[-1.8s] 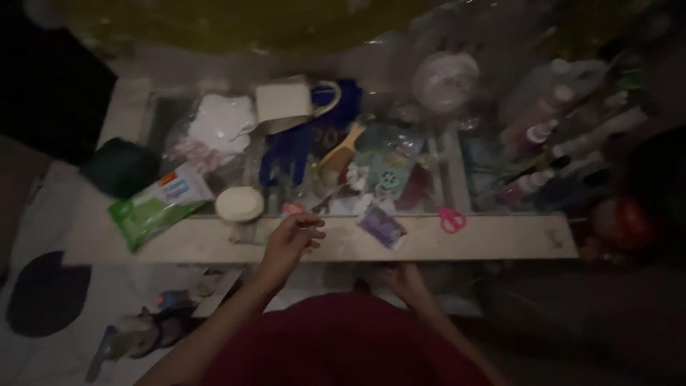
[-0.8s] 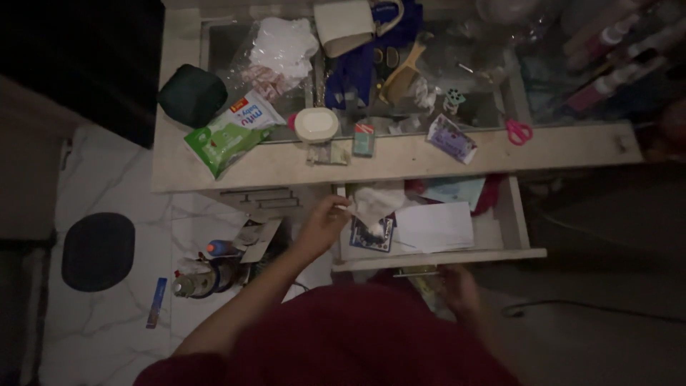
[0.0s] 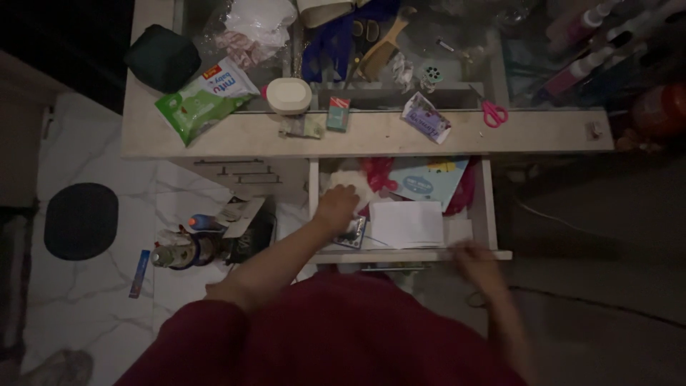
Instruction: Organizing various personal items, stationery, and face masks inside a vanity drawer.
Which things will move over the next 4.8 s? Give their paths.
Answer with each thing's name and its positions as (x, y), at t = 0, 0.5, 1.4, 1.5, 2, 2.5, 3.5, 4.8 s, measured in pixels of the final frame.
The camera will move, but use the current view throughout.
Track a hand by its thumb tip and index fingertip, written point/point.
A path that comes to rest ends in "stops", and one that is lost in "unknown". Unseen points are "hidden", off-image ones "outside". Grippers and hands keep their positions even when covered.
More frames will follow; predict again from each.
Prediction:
light blue cartoon notebook: (427, 180) (427, 179) (513, 235) (524, 213) (492, 119) (492, 103) stops
cream face mask: (352, 187) (348, 198) (350, 192) (356, 199) (364, 199) (356, 192) (408, 36) (408, 36)
folded white paper: (406, 224) (406, 224) (406, 224) (406, 224) (406, 224) (406, 224) (406, 224) (506, 114)
packet with woman's portrait: (350, 232) (350, 232) (350, 232) (350, 232) (350, 232) (350, 232) (350, 235) (356, 190)
left hand: (351, 216)/(355, 204) (340, 220)/(337, 213) (344, 210)/(333, 194) (344, 214)/(336, 195) (340, 214)/(346, 200) (329, 182)/(340, 176) (343, 235)/(344, 218) (344, 181)/(358, 177)
right hand: (451, 253)/(449, 259) (440, 182)/(451, 176) (556, 250)/(545, 231) (554, 229)/(550, 212) (495, 143)/(500, 132) (420, 185)/(427, 171) (434, 179)/(436, 162) (478, 140)/(479, 114)

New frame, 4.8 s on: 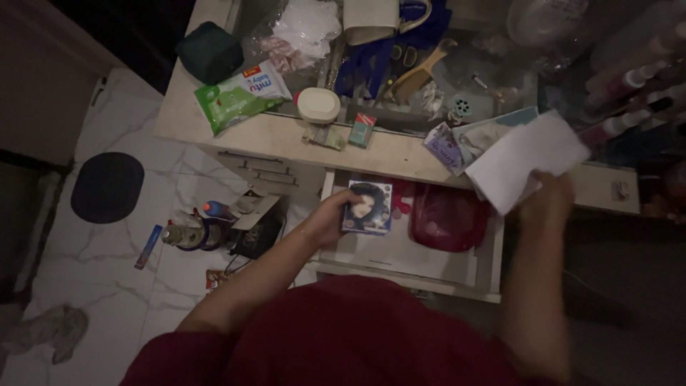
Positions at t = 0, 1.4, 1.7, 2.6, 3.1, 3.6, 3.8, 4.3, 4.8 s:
light blue cartoon notebook: (493, 134) (493, 134) (493, 134) (410, 171) (415, 168) (419, 158) (427, 160) (382, 163) (384, 164)
folded white paper: (525, 160) (504, 183) (516, 182) (512, 179) (434, 132) (507, 84) (515, 60) (384, 117) (380, 115)
packet with woman's portrait: (368, 207) (389, 105) stops
left hand: (358, 197)/(372, 195) (413, 141)/(401, 106) (423, 165)/(426, 144) (395, 148)/(434, 157) (390, 135)/(428, 147) (358, 122)/(413, 131) (361, 121)/(411, 129) (378, 129)/(412, 135) (389, 137)/(401, 126)
right hand: (494, 180)/(499, 155) (515, 189)/(517, 188) (525, 189)/(523, 185) (519, 181)/(542, 154) (404, 162)/(427, 133) (469, 149)/(481, 104) (499, 143)/(514, 70) (397, 160)/(394, 130) (395, 161)/(417, 92)

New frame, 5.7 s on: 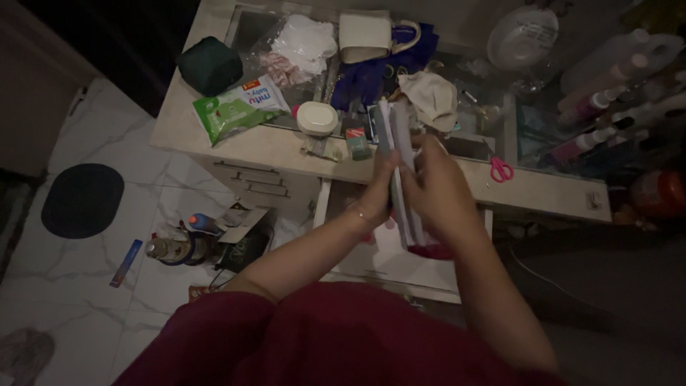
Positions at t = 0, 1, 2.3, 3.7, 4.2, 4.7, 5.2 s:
light blue cartoon notebook: (399, 174) (478, 150) (484, 150) stops
pink plastic massager: (377, 226) (377, 226) (430, 169) (440, 124) stops
clear bag with blue items: hidden (350, 222) (363, 220) (394, 158) (390, 160) (393, 150) (398, 151)
left hand: (392, 153)/(406, 148) (350, 245)/(350, 244) (349, 229)/(351, 221) (382, 164)/(401, 159) (378, 151)/(401, 154) (382, 149)/(401, 147) (380, 143)/(379, 122)
right hand: (404, 168)/(423, 140) (470, 187)/(473, 196) (449, 177)/(452, 169) (412, 156)/(409, 154) (417, 150)/(411, 154) (419, 157)/(414, 153) (412, 166)/(413, 156)

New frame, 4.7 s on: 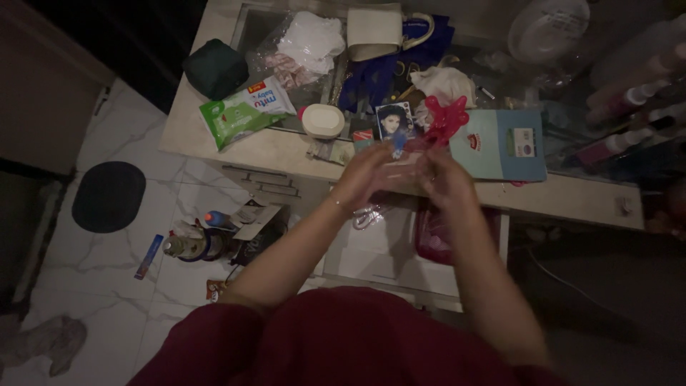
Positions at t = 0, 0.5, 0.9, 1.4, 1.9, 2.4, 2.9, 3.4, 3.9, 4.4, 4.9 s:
clear bag with blue items: (400, 150) (405, 153) (402, 155) (399, 173) (403, 169) (393, 180) (405, 179) (390, 129) (395, 125) stops
pink mesh zipper pouch: (446, 234) (446, 234) (446, 234) (446, 234) (446, 234) (446, 234) (446, 234) (450, 236) (443, 239) (430, 246) (468, 216)
left hand: (388, 149)/(407, 147) (385, 143)/(385, 121) (398, 142)/(403, 127) (392, 136)/(393, 110) (384, 143)/(384, 127) (396, 158)/(394, 156) (390, 156)/(395, 150) (381, 143)/(383, 128) (390, 180)/(387, 145) (425, 227)/(427, 208) (436, 204)/(446, 199)
right hand: (428, 156)/(423, 152) (419, 165)/(421, 155) (404, 165)/(408, 146) (411, 149)/(411, 141) (423, 153)/(421, 143) (417, 152)/(418, 146) (421, 165)/(424, 149) (454, 231)/(469, 222) (455, 231)/(472, 237) (444, 239)/(446, 239) (481, 250)/(487, 250)

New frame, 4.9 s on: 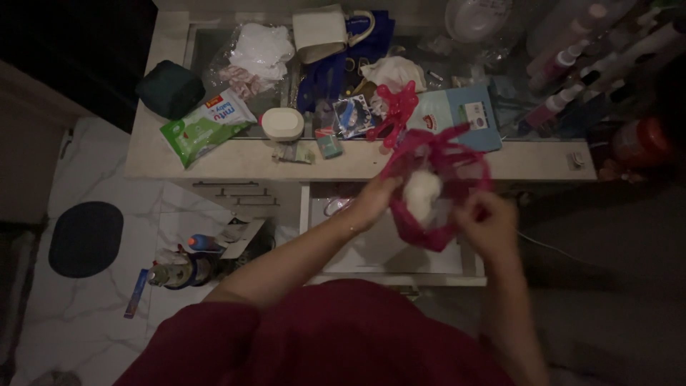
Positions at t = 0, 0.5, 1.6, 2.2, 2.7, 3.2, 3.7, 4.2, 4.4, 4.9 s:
pink mesh zipper pouch: (435, 188) (445, 161) (379, 116) (380, 111) (411, 93) (400, 96) (403, 119) (396, 123) (381, 151) (296, 53)
left hand: (405, 183)/(415, 177) (384, 171)/(391, 146) (357, 149)/(364, 139) (353, 132)/(371, 133) (401, 127)/(389, 78) (389, 110)/(376, 98) (368, 112)/(352, 103) (388, 135)/(378, 132) (375, 143)/(370, 136) (241, 36)/(259, 34)
right hand: (452, 218)/(458, 216) (470, 188)/(484, 197) (412, 157)/(420, 153) (416, 88)/(424, 84) (401, 86)/(412, 80) (418, 86)/(430, 88) (457, 72)/(466, 77) (427, 91)/(438, 95) (424, 94)/(433, 97) (421, 158)/(421, 156)

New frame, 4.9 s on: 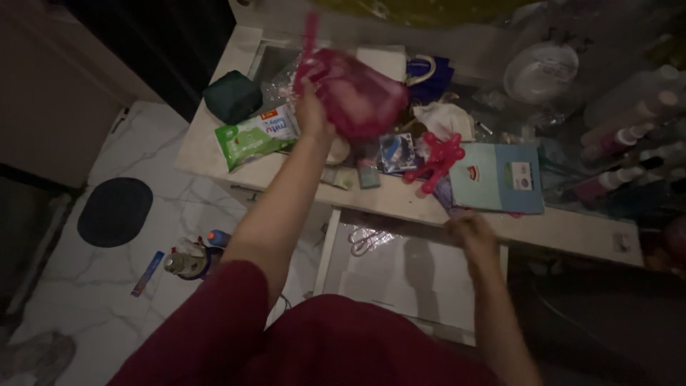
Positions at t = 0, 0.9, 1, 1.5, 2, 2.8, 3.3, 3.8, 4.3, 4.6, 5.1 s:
pink mesh zipper pouch: (352, 94) (325, 114) stops
clear packet with pink cord: (369, 240) (369, 240) (356, 255) (368, 266) (393, 274) (469, 175) (483, 178) stops
folded off-white face mask: hidden hidden hidden hidden (380, 258) (501, 170) (511, 166) stops
crumpled beige face mask: hidden hidden hidden hidden hidden hidden hidden hidden (422, 267) (423, 279) (448, 283)
left hand: (309, 77)/(324, 76) (327, 213)/(320, 182) (332, 230)/(334, 205) (360, 261)/(367, 244) (361, 270)/(366, 252) (369, 256)/(370, 248) (375, 248)/(374, 236) (378, 241)/(377, 227) (394, 231)/(388, 218) (405, 223)/(403, 209) (393, 253)/(393, 236)
right hand: (455, 221)/(455, 219) (366, 247)/(367, 235) (372, 264)/(369, 253) (380, 276)/(381, 255) (384, 280)/(382, 265) (468, 186)/(501, 174) (409, 244)/(418, 230) (416, 215)/(420, 199) (413, 278)/(412, 261) (427, 279)/(428, 267) (452, 287)/(455, 278)

